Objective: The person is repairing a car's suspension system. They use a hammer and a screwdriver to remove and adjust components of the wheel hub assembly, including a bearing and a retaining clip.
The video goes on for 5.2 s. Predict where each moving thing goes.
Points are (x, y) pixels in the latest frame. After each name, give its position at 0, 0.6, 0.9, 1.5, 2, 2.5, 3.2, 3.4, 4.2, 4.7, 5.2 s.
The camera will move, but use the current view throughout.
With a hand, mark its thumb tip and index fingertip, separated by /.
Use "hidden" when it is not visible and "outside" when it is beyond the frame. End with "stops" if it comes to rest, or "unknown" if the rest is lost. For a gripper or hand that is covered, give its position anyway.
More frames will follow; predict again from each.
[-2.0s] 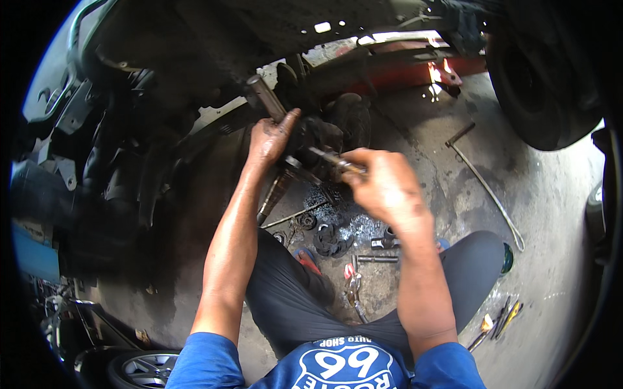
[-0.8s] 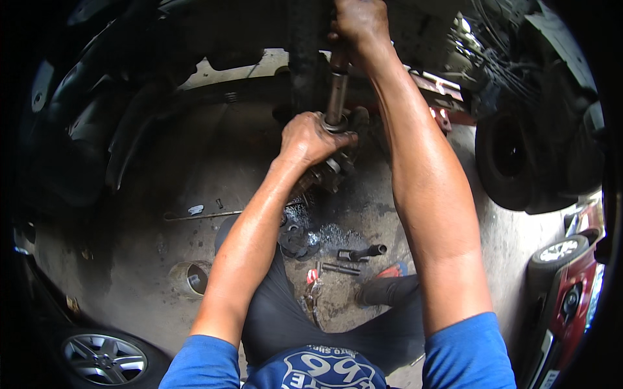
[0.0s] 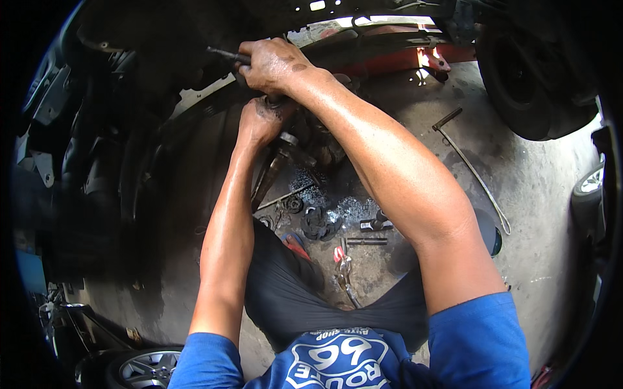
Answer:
steel punch rod: (234, 56) (247, 58) (451, 81) (437, 321) (439, 320) hidden hidden hidden hidden hidden hidden
long-handled hammer: hidden hidden hidden (420, 307) (431, 299) (492, 103) (306, 24) (292, 1) (368, 50) (351, 54) outside
steering knuckle with spindle: (287, 144) (298, 138) (291, 141) (244, 133) (276, 136) (299, 135) (306, 139) stops
left hand: (296, 103)/(282, 107) (305, 107)/(288, 105) (302, 106)/(286, 109) (253, 95)/(251, 95) (287, 104)/(274, 105) (304, 105)/(290, 105) (309, 105)/(295, 107) stops
right hand: (241, 72)/(242, 60) (243, 74)/(253, 56) (446, 95)/(454, 71) (430, 325)/(437, 321) (426, 299)/(432, 297) (470, 66)/(472, 51) (256, 30)/(283, 9) (246, 4)/outside outside/(317, 16) (257, 22)/(291, 27) outside

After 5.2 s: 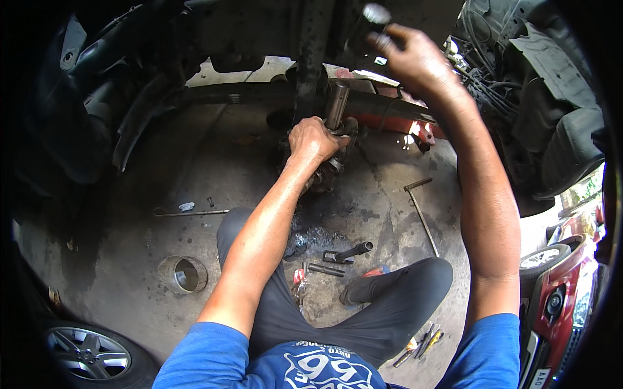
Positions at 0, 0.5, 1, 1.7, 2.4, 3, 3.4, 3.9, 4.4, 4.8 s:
long-handled hammer: (385, 49) (387, 18) (375, 50) (436, 268) hidden hidden hidden hidden hidden hidden
steering knuckle with spindle: (326, 165) (326, 165) (323, 164) (311, 161) (320, 168) (325, 166) stops
left hand: (346, 141)/(324, 134) (346, 141)/(324, 134) (346, 142)/(322, 134) (320, 154)/(298, 143) (338, 150)/(301, 145) (328, 205)/(320, 211) (314, 128)/(307, 109) (341, 93)/(333, 88) (335, 120)/(332, 103) (333, 124)/(322, 110)
right hand: (370, 38)/(382, 32) (374, 2)/(382, 5) (358, 46)/(377, 44) (435, 268)/(440, 269) (363, 319)/(364, 320) (367, 317)/(367, 318) (368, 315)/(369, 316) (370, 319)/(371, 320) (374, 320)/(374, 321) (372, 329)/(373, 329)

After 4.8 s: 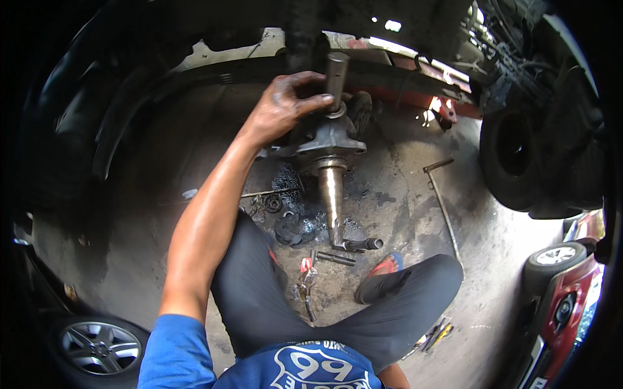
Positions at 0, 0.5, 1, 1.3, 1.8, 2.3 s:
long-handled hammer: hidden hidden (456, 320) (451, 336) (428, 381) (464, 339)
steel kingpin: (335, 82) (318, 104) (316, 117) (324, 98) (306, 113) (305, 116)
left hand: (332, 104)/(322, 86) (326, 124)/(323, 102) (313, 132)/(302, 117) (317, 114)/(308, 84) (294, 127)/(301, 105) (303, 139)/(291, 101)
right hand: (380, 322)/(382, 321) (391, 340)/(390, 341) (453, 325)/(454, 324) (450, 340)/(452, 334) (432, 383)/(430, 382) (462, 333)/(461, 327)

